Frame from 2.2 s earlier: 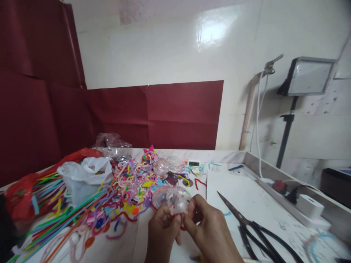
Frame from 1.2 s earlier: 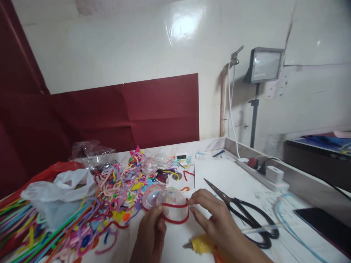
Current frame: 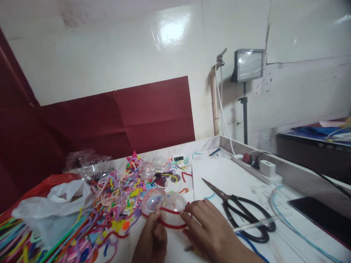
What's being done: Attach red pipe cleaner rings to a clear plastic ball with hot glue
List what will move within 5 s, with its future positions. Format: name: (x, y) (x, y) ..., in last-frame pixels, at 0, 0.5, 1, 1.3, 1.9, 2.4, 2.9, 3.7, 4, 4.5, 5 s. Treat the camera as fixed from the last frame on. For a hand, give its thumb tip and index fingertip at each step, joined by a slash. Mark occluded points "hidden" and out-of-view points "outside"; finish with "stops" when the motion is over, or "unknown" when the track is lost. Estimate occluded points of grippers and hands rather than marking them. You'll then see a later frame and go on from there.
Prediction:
right hand: (188, 223)/(180, 216) (192, 231)/(181, 220) (195, 230)/(183, 220) (199, 231)/(185, 221) (198, 230)/(186, 221) (190, 228)/(184, 219) (178, 221)/(178, 227) (177, 218)/(180, 229) stops

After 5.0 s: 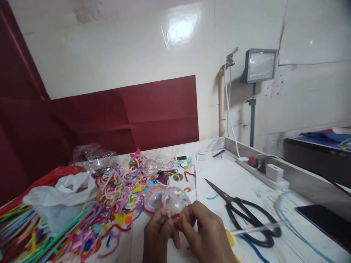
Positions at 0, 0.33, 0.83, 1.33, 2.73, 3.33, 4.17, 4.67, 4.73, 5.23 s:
left hand: (173, 216)/(173, 223) (178, 215)/(174, 222) (175, 214)/(168, 221) (169, 209)/(165, 219) (160, 205)/(155, 215) (163, 207)/(160, 212) (163, 206)/(160, 211) (158, 205)/(154, 214) (157, 206)/(154, 214) (160, 207)/(157, 215)
right hand: (183, 214)/(184, 225) (181, 215)/(183, 225) (181, 216)/(183, 225) (194, 206)/(196, 215) (189, 191)/(189, 199) (183, 204)/(187, 210) (183, 205)/(185, 208) (195, 191)/(191, 201) (194, 190)/(192, 201) (193, 198)/(192, 202)

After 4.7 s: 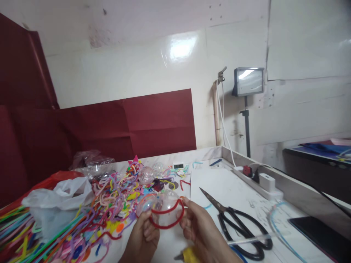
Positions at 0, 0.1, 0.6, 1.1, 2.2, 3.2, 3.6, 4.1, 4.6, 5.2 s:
left hand: (150, 212)/(145, 220) (149, 212)/(145, 220) (152, 213)/(148, 220) (154, 211)/(153, 215) (154, 211)/(148, 220) (157, 212)/(149, 220) (157, 213)/(151, 218) (151, 210)/(150, 215) (152, 214)/(148, 219) (147, 209)/(145, 202)
right hand: (183, 196)/(181, 208) (183, 196)/(182, 208) (181, 204)/(183, 209) (179, 208)/(183, 209) (181, 199)/(181, 209) (181, 200)/(182, 210) (182, 199)/(183, 211) (181, 212)/(183, 209) (178, 214)/(180, 206) (179, 214)/(182, 209)

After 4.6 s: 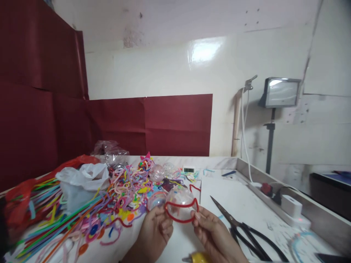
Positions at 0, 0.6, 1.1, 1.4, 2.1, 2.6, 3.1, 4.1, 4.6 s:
clear plastic half-ball with red pipe cleaner trim: (180, 205) (183, 206) (173, 254) (174, 260) outside (171, 262) outside outside outside
left hand: (164, 209)/(161, 214) (161, 203)/(159, 197) (176, 251)/(180, 235) outside/(180, 248) outside outside outside (150, 249)/(161, 244) (154, 251)/(166, 241)
right hand: (193, 215)/(193, 208) (195, 216)/(196, 212) (180, 259)/(184, 255) outside outside outside outside outside outside

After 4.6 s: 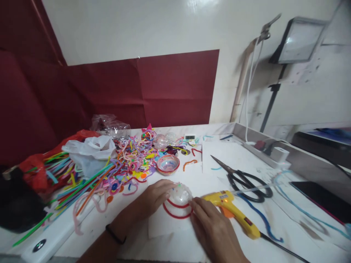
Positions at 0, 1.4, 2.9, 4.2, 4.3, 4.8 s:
left hand: (168, 194)/(177, 187) (169, 198)/(177, 185) (174, 211)/(177, 186) (170, 208)/(177, 186) (170, 209)/(177, 186) (169, 203)/(176, 187)
right hand: (197, 213)/(189, 203) (198, 206)/(193, 207) (195, 208)/(189, 207) (185, 210)/(191, 215) stops

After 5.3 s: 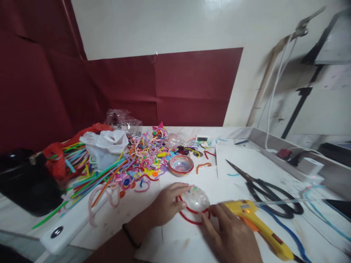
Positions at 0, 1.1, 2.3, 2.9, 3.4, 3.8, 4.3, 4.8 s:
left hand: (185, 204)/(193, 188) (185, 201)/(192, 188) (185, 202)/(192, 189) (185, 202)/(192, 189) (186, 202)/(192, 187) (186, 203)/(189, 185) (189, 210)/(195, 189) (188, 215)/(199, 192)
right hand: (204, 214)/(207, 218) (213, 212)/(208, 214) (214, 214)/(210, 219) (207, 211)/(203, 207) (205, 216)/(199, 195) (223, 220)/(212, 194) (218, 222)/(204, 197) (206, 218)/(196, 204)

